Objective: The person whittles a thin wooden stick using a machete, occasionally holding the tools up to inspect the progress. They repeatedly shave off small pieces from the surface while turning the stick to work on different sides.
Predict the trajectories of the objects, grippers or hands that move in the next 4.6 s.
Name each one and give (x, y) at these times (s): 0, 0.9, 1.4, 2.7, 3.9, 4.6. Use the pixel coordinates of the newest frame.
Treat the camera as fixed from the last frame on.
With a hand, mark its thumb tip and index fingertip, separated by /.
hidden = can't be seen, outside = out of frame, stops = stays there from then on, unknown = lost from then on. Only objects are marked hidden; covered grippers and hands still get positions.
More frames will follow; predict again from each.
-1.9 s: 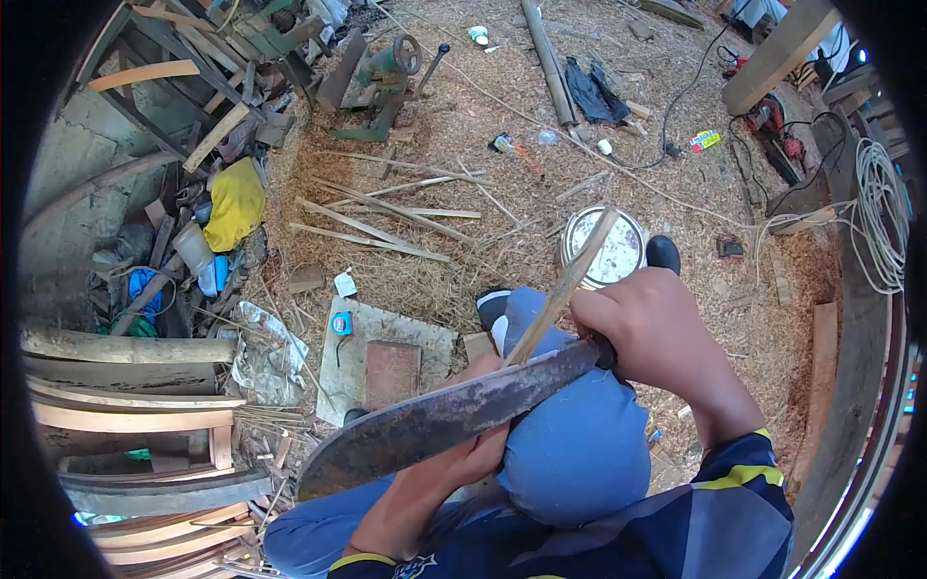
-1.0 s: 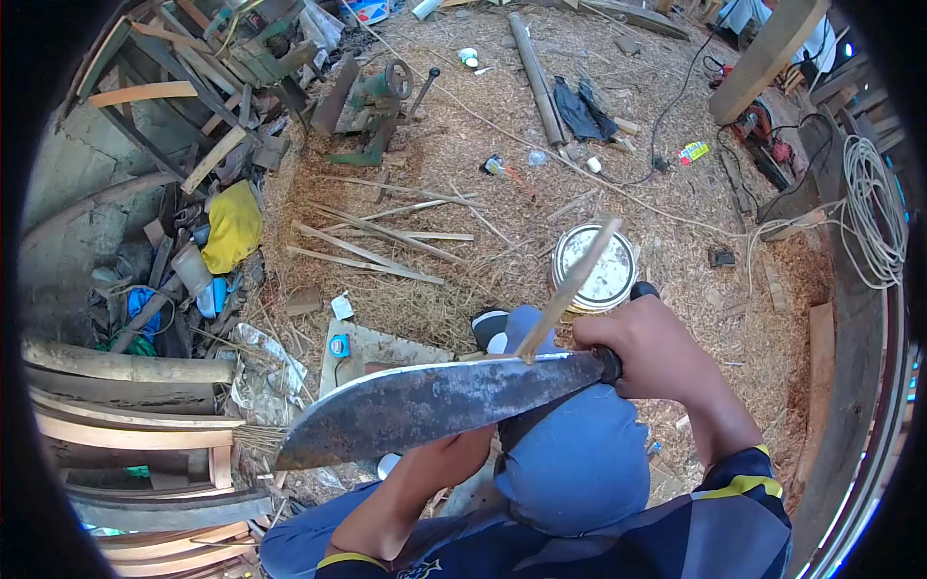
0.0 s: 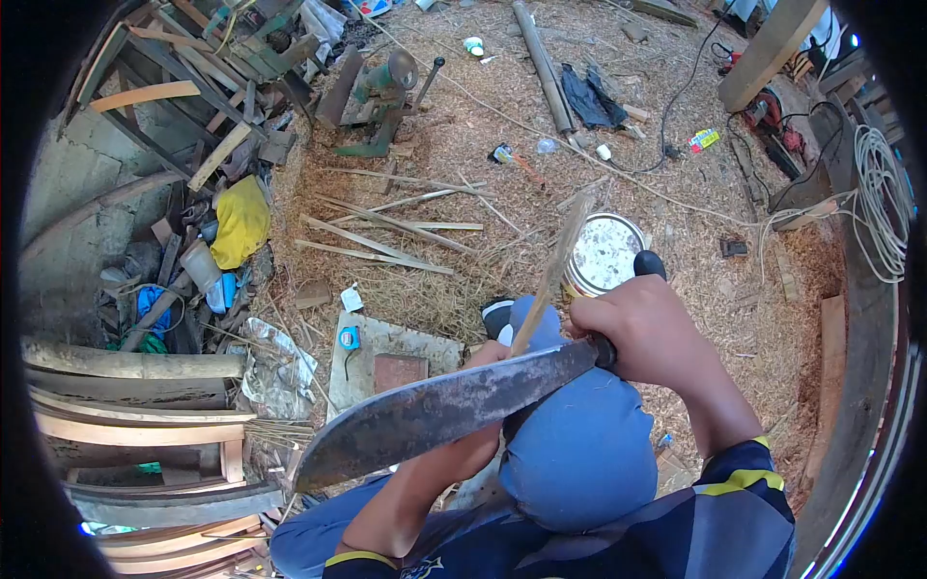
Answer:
left hand: (515, 395)/(524, 371) (517, 387)/(526, 360) (517, 385)/(529, 359) (511, 385)/(519, 371) (491, 398)/(501, 396) (509, 383)/(515, 376)

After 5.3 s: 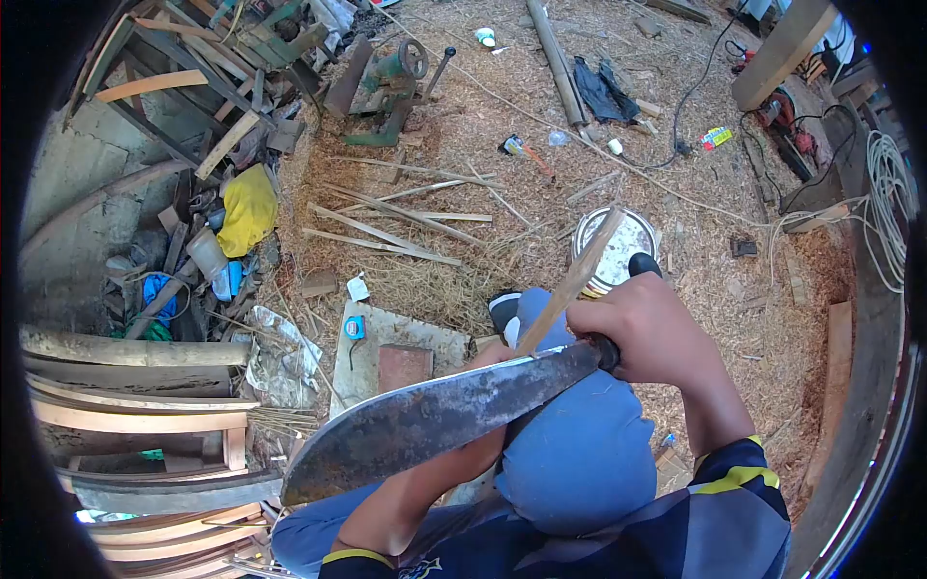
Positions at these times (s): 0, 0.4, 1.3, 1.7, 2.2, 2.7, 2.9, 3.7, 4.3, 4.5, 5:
machete with black handle: (481, 401) (491, 420) (484, 398) (484, 404) (487, 412) (497, 417) (503, 419) (486, 396) (488, 406) (497, 416) (495, 392)
thin wooden stick: (526, 346) (528, 369) (532, 340) (527, 347) (525, 354) (530, 363) (536, 369) (534, 341) (533, 351) (532, 364) (533, 353)
left hand: (519, 383)/(531, 365) (516, 409)/(519, 385) (530, 365)/(534, 359) (538, 375)/(536, 357) (530, 383)/(525, 362) (522, 405)/(521, 384) (511, 409)/(528, 403) (512, 375)/(509, 365) (537, 389)/(530, 374) (530, 399)/(518, 374) (506, 404)/(513, 396)
right hand: (594, 349)/(588, 333) (595, 346)/(603, 335) (597, 348)/(594, 336) (594, 348)/(592, 333) (588, 341)/(592, 326) (595, 340)/(605, 331) (605, 341)/(621, 338) (604, 351)/(595, 334) (598, 346)/(598, 327) (595, 341)/(602, 329) (617, 349)/(623, 334)

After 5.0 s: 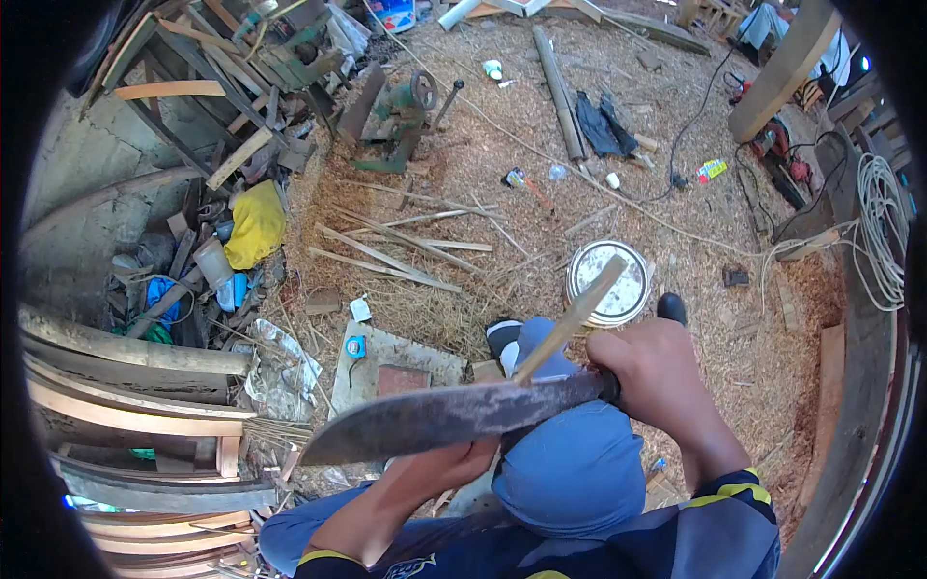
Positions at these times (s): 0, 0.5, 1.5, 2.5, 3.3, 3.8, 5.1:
machete with black handle: (490, 408) (481, 250) (496, 265) (496, 265) (496, 265) (496, 265) (502, 251)
thin wooden stick: (524, 372) (381, 305) (393, 330) (398, 337) (377, 333) (430, 304) (396, 331)
short broken piece of stick: hidden hidden hidden hidden (477, 283) (446, 267) (446, 267)
left hand: (499, 416)/(506, 411) (382, 320)/(385, 326) (439, 306)/(432, 310) (432, 315)/(427, 320) (427, 313)/(424, 315) (430, 309)/(430, 311) (397, 333)/(400, 336)
right hand: (601, 370)/(606, 357) (513, 301)/(529, 292) (459, 298)/(468, 278) (445, 306)/(468, 304) (459, 285)/(469, 302) (483, 289)/(481, 271) (518, 288)/(528, 283)

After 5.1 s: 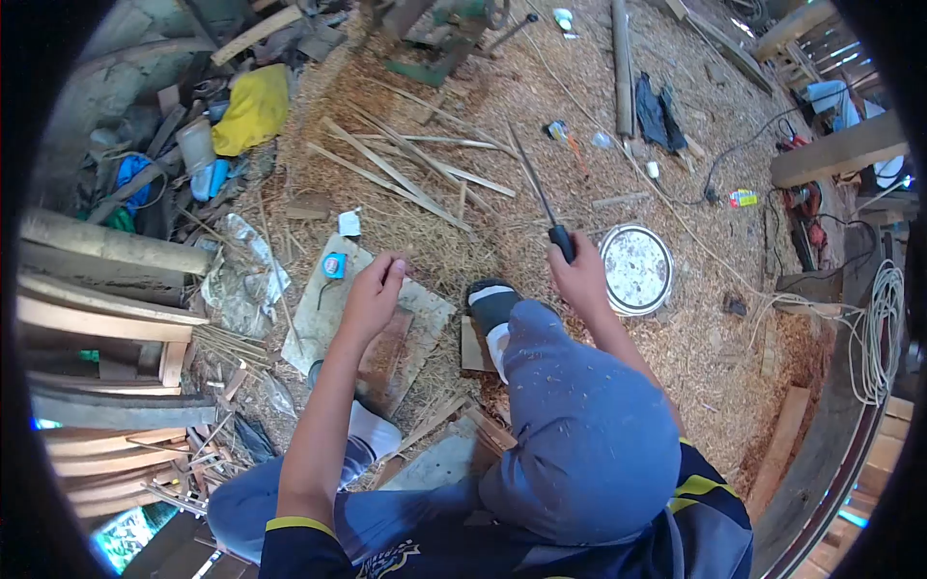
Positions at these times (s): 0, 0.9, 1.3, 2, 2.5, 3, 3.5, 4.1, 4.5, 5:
machete with black handle: (545, 203) (520, 362) (505, 379) (501, 399) (510, 405) (517, 404) (516, 405) (534, 421) (524, 354) (514, 382)
thin wooden stick: (401, 262) (477, 302) (548, 339) (548, 348) (555, 354) (564, 351) (562, 350) (567, 375) (564, 359) (559, 340)
left hand: (403, 264)/(404, 268) (524, 377)/(535, 348) (541, 376)/(539, 361) (553, 382)/(545, 354) (557, 378)/(550, 352) (565, 376)/(558, 353) (566, 381)/(560, 353) (577, 393)/(566, 369) (435, 325)/(447, 333) (581, 347)/(535, 365)
right hand: (553, 248)/(561, 246) (636, 386)/(649, 358) (612, 364)/(635, 345) (595, 351)/(619, 333) (599, 347)/(620, 334) (614, 347)/(628, 334) (616, 352)/(629, 336) (628, 355)/(639, 345) (629, 364)/(642, 346) (623, 356)/(630, 341)

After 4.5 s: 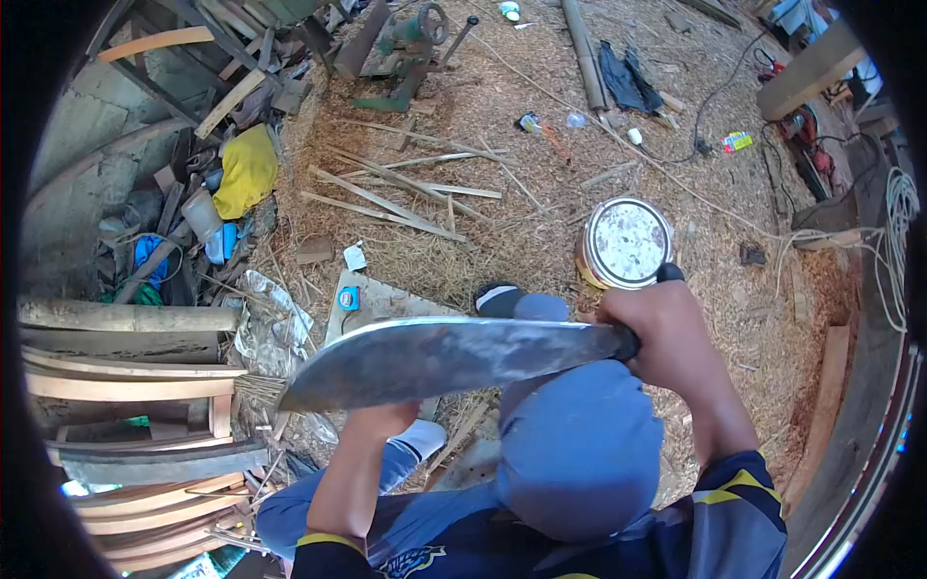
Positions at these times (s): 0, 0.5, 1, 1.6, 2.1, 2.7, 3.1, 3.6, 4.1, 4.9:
machete with black handle: (485, 353) (466, 381) (467, 395) (463, 377) (456, 391) (459, 411) (464, 406) (538, 283) (448, 387) (452, 403)
thin wooden stick: (510, 353) (504, 335) (505, 347) (500, 346) (495, 344) (498, 361) (506, 363) (370, 411) (470, 332) (489, 352)
left hand: (409, 339)/(422, 344) (514, 340)/(495, 362) (517, 368)/(497, 359) (492, 350)/(486, 350) (510, 370)/(487, 366) (504, 373)/(486, 366) (510, 391)/(491, 380) (349, 348)/(374, 353) (480, 341)/(480, 346) (494, 360)/(491, 354)
right hand: (604, 345)/(611, 325) (589, 339)/(587, 324) (587, 339)/(588, 327) (595, 352)/(592, 331) (583, 348)/(578, 328) (577, 343)/(581, 330) (598, 353)/(608, 346) (639, 342)/(650, 324) (569, 338)/(575, 332) (573, 343)/(577, 330)

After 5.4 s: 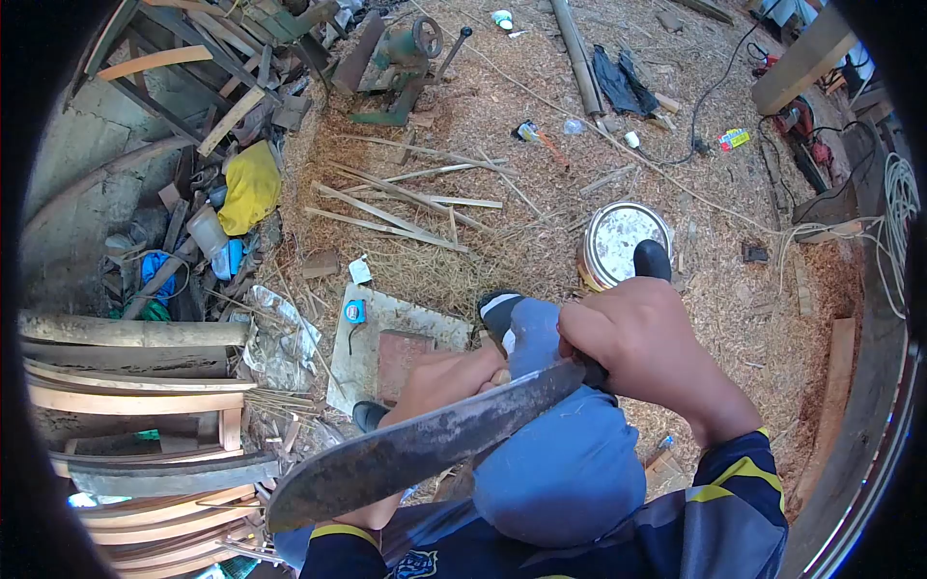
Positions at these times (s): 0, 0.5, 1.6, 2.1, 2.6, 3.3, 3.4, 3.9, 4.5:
machete with black handle: (468, 428) (481, 371) (490, 413) (503, 347) (473, 394) (471, 395) (471, 396) (491, 387) (476, 387)
thin wooden stick: (498, 378) hidden (521, 367) (519, 354) (518, 341) (515, 348) (515, 348) (513, 338) (510, 326)
left hand: (506, 383)/(493, 375) (443, 371)/(443, 362) (534, 375)/(520, 364) (431, 359)/(434, 359) (529, 347)/(522, 343) (522, 373)/(514, 355) (520, 369)/(521, 352) (459, 394)/(442, 399) (530, 338)/(519, 335)
right hand: (576, 349)/(587, 343) (604, 344)/(604, 330) (596, 348)/(607, 341) (619, 354)/(631, 337) (593, 345)/(593, 331) (588, 343)/(589, 331) (588, 344)/(589, 330) (613, 350)/(622, 339) (595, 343)/(595, 328)

